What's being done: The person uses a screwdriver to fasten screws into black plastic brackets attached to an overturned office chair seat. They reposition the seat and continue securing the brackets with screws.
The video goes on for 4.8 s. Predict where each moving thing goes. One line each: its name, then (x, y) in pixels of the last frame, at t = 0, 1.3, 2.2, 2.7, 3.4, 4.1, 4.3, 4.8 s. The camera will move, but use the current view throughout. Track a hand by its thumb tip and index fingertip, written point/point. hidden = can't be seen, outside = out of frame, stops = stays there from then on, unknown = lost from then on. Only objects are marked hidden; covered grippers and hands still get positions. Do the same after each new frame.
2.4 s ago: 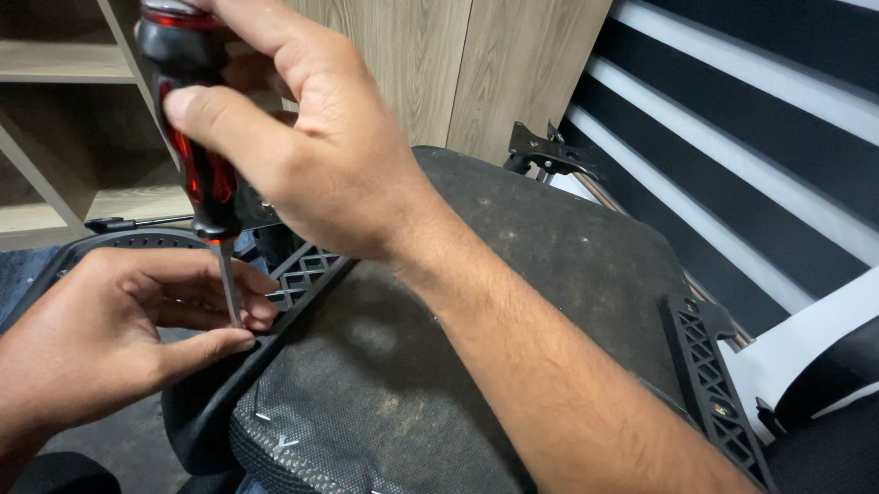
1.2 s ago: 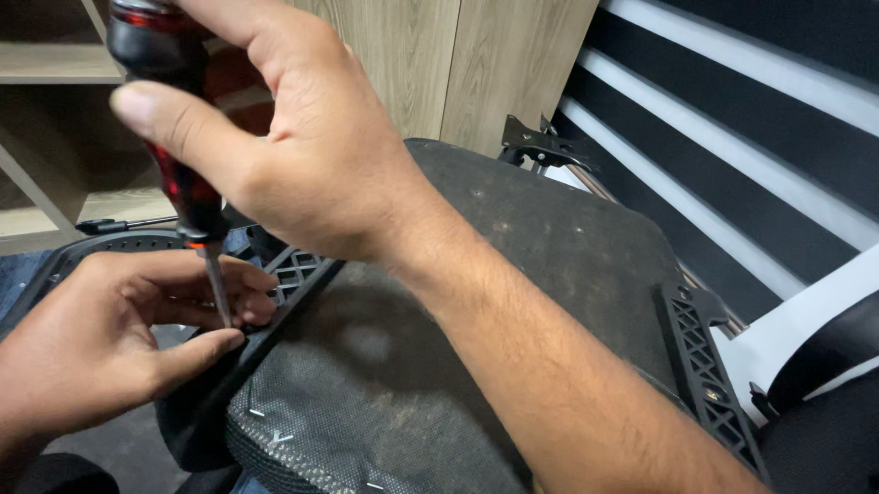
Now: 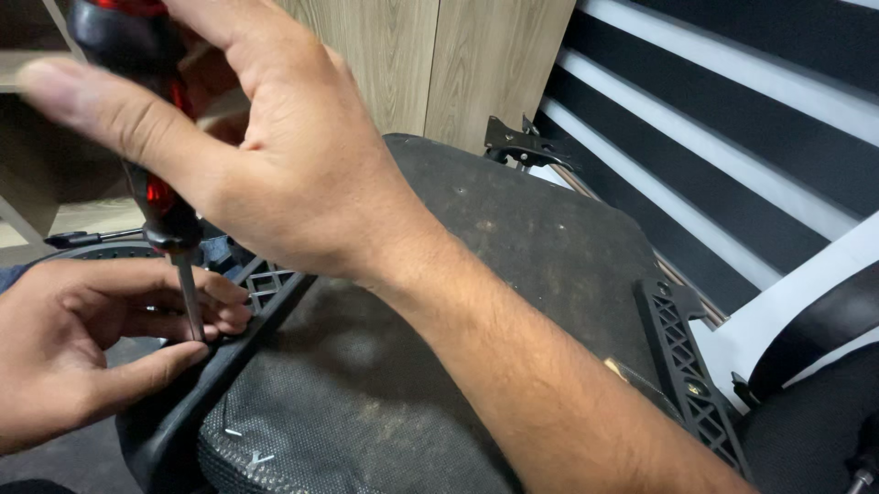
red and black screwdriver: (162, 192) (165, 198) (158, 200) (157, 207) (160, 195) (147, 201) (149, 215) (134, 214)
left hand: (195, 351)/(224, 301) (180, 351)/(214, 303) (175, 310)/(201, 283) (184, 320)/(206, 289) (192, 297)/(194, 273) (172, 295)/(199, 275) (175, 292)/(210, 244) (214, 245)/(220, 221)
right hand: (110, 112)/(116, 89) (96, 121)/(105, 90) (92, 124)/(94, 78) (93, 136)/(93, 82) (101, 135)/(91, 70) (109, 137)/(94, 62) (109, 140)/(95, 67) (108, 144)/(93, 58)

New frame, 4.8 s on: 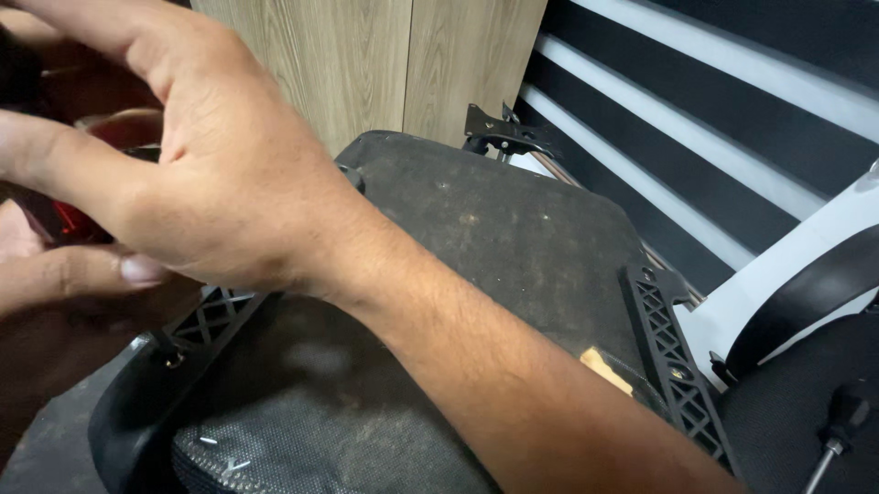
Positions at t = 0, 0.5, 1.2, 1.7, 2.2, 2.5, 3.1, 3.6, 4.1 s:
red and black screwdriver: (82, 220) (79, 211) (104, 209) (108, 200) (101, 208) (103, 208) (92, 211) (80, 212) (117, 209)
left hand: (176, 249)/(180, 224) (181, 241)/(177, 256) (124, 223)/(171, 203) (87, 220)/(135, 188) (78, 235)/(129, 199) (71, 230)/(149, 206) (56, 219)/(135, 232) (40, 229)/(116, 233) (77, 214)/(137, 272)
right hand: (45, 145)/(24, 55) (50, 143)/(31, 47) (43, 129)/(17, 17) (38, 120)/(18, 13) (12, 116)/(32, 19) (21, 155)/(41, 7) (28, 128)/(73, 27) (14, 138)/(89, 42) (10, 159)/(112, 73)

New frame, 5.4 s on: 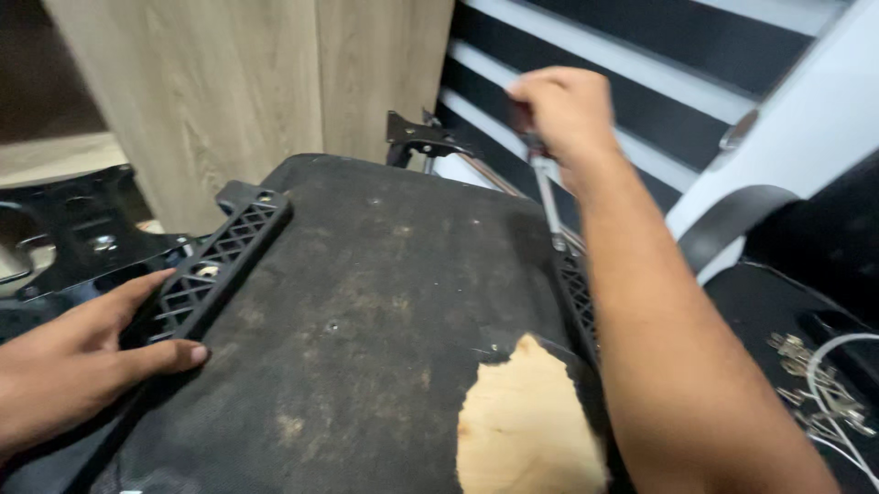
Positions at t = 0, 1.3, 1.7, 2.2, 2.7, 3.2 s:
red and black screwdriver: (537, 154) (755, 368) stops
black-handled screwdriver: hidden (723, 346) (751, 238) (350, 135) (40, 204) outside
left hand: (209, 350)/(183, 291) (216, 343)/(197, 285) (205, 356)/(201, 287) (177, 348)/(145, 290) (30, 321)/(77, 306) (15, 361)/(53, 342)
right hand: (514, 88)/(513, 99) (721, 306)/(760, 299) (733, 186)/(774, 178) (350, 16)/(353, 4) outside/(47, 44) outside

